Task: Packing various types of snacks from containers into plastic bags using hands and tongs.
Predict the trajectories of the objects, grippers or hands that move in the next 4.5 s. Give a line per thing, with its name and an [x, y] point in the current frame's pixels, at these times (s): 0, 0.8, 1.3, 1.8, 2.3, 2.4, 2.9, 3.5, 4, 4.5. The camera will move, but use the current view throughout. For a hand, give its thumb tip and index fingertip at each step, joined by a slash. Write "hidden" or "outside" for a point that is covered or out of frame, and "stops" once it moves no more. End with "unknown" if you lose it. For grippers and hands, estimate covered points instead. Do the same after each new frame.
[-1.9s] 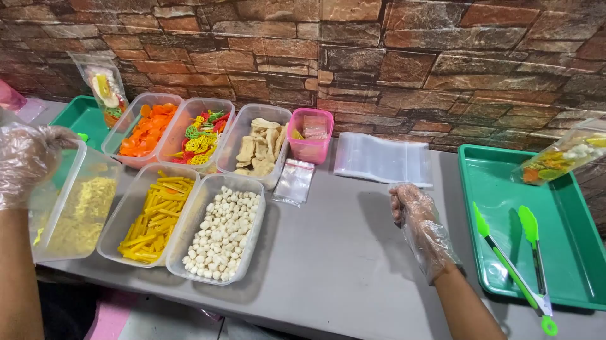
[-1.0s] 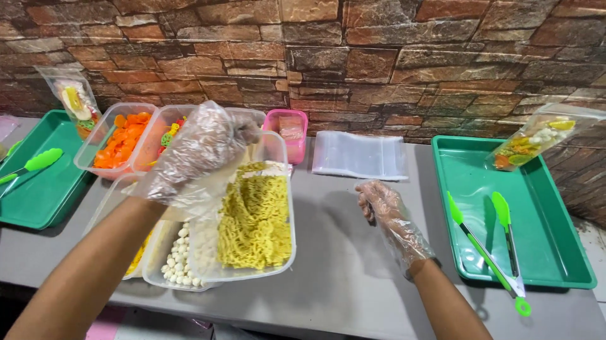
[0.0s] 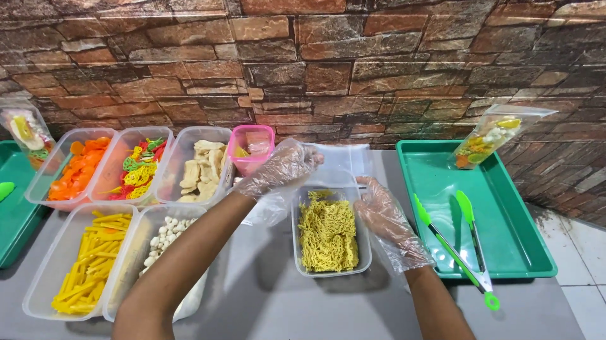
clear container of yellow noodles: [330, 228] [347, 231] stops
clear empty plastic bag: [336, 162] [336, 162] [336, 162] [330, 165] [331, 164] [330, 163] [327, 154] [306, 212] [299, 223] [316, 224]
left hand: [317, 163]/[318, 168] [305, 186]/[308, 170] [296, 183]/[303, 172] [284, 160]/[300, 151] [299, 178]/[308, 152] [298, 171]/[305, 155] [299, 129]/[301, 139] [277, 182]/[273, 182] [286, 206]/[280, 199] [335, 266]/[339, 207]
right hand: [354, 206]/[348, 182] [365, 206]/[359, 189] [364, 204]/[357, 189] [366, 203]/[359, 186] [360, 204]/[356, 188] [362, 204]/[357, 188] [369, 202]/[366, 179] [347, 205]/[353, 190] [333, 207]/[325, 209] [320, 203]/[326, 211]

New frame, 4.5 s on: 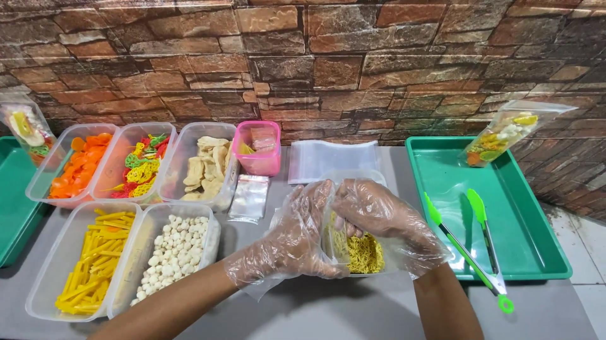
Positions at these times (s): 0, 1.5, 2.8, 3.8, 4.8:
clear empty plastic bag: [327, 225] [327, 210] [324, 181] stops
left hand: [348, 270]/[352, 208] [317, 249]/[318, 178] [296, 181]/[290, 172] [298, 174]/[287, 171] [285, 168]/[284, 171]
right hand: [332, 204]/[338, 212] [356, 225]/[328, 197] [337, 205]/[344, 159] [338, 210]/[340, 165] [340, 197]/[335, 175]

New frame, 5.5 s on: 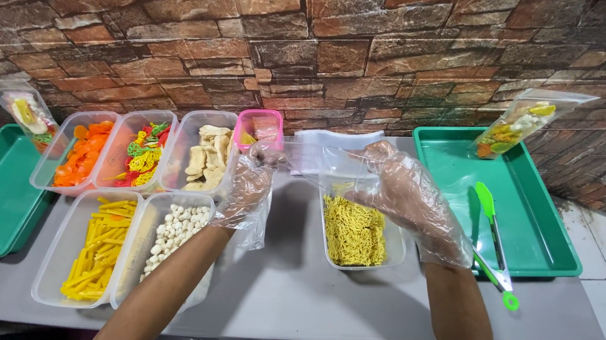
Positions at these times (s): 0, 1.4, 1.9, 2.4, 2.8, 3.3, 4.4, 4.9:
clear empty plastic bag: [327, 170] [343, 153] [339, 162] [340, 164] [328, 164] [336, 158] [337, 165] [331, 173]
left hand: [271, 156]/[261, 155] [277, 156]/[275, 162] [284, 166]/[275, 169] [253, 155]/[273, 159] [233, 149]/[247, 151] [257, 149]/[265, 152] [289, 158]/[287, 163] [288, 152]/[289, 159]
right hand: [341, 193]/[345, 152] [353, 185]/[370, 138] [375, 159]/[350, 161] [350, 193]/[368, 143] [355, 179]/[351, 155] [354, 178]/[350, 166] [350, 194]/[355, 153] [337, 199]/[350, 151]

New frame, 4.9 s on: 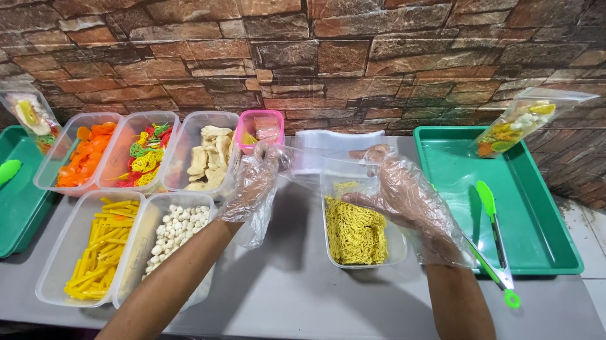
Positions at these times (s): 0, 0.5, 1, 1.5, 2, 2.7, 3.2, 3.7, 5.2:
clear empty plastic bag: [331, 172] [337, 163] [335, 164] [335, 164] [337, 163] [334, 158] [338, 148] [333, 165] [340, 156]
left hand: [289, 151]/[290, 158] [283, 166]/[279, 168] [287, 157]/[285, 163] [255, 162]/[282, 156] [277, 159]/[273, 163] [267, 151]/[266, 145] [283, 156]/[285, 150] [272, 154]/[277, 159] [294, 160]/[290, 163]
right hand: [337, 197]/[351, 150] [350, 192]/[360, 150] [347, 192]/[357, 143] [367, 180]/[359, 148] [350, 188]/[369, 138] [359, 169]/[357, 144] [367, 166]/[356, 150] [358, 178]/[341, 169] [401, 161]/[356, 182]

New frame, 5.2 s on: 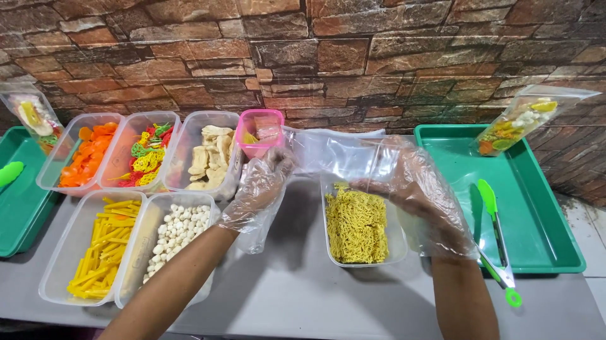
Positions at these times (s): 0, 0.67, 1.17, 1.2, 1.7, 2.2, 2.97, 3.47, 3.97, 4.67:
clear empty plastic bag: [341, 156] [339, 160] [343, 162] [343, 162] [341, 160] [332, 166] [330, 162] [325, 170] [323, 170] [331, 160]
left hand: [295, 160]/[291, 163] [270, 155]/[276, 153] [279, 170]/[287, 170] [287, 165]/[289, 166] [293, 150]/[294, 156] [275, 156]/[276, 161] [268, 163]/[270, 164] [270, 158]/[271, 163] [262, 142]/[265, 148] [258, 157]/[257, 161]
right hand: [403, 161]/[357, 182] [406, 165]/[371, 168] [377, 182]/[365, 159] [380, 185]/[365, 164] [389, 183]/[376, 130] [346, 198]/[358, 145] [354, 180]/[347, 152] [338, 186]/[367, 128] [328, 199]/[343, 150] [353, 189]/[352, 157]

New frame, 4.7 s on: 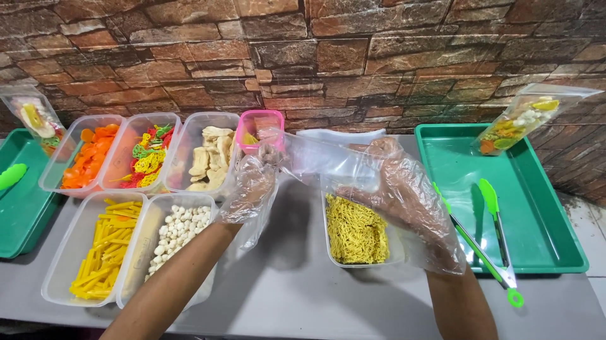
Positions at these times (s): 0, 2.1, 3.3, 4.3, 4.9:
clear empty plastic bag: [332, 161] [339, 156] [309, 192] [307, 190] [315, 199]
left hand: [259, 159]/[258, 163] [285, 152]/[281, 163] [327, 220]/[319, 174] [322, 212]/[312, 178] [326, 217]/[316, 173]
right hand: [354, 191]/[353, 159] [348, 186]/[361, 149] [349, 203]/[332, 172] [378, 172]/[386, 177] [444, 217]/[503, 181]

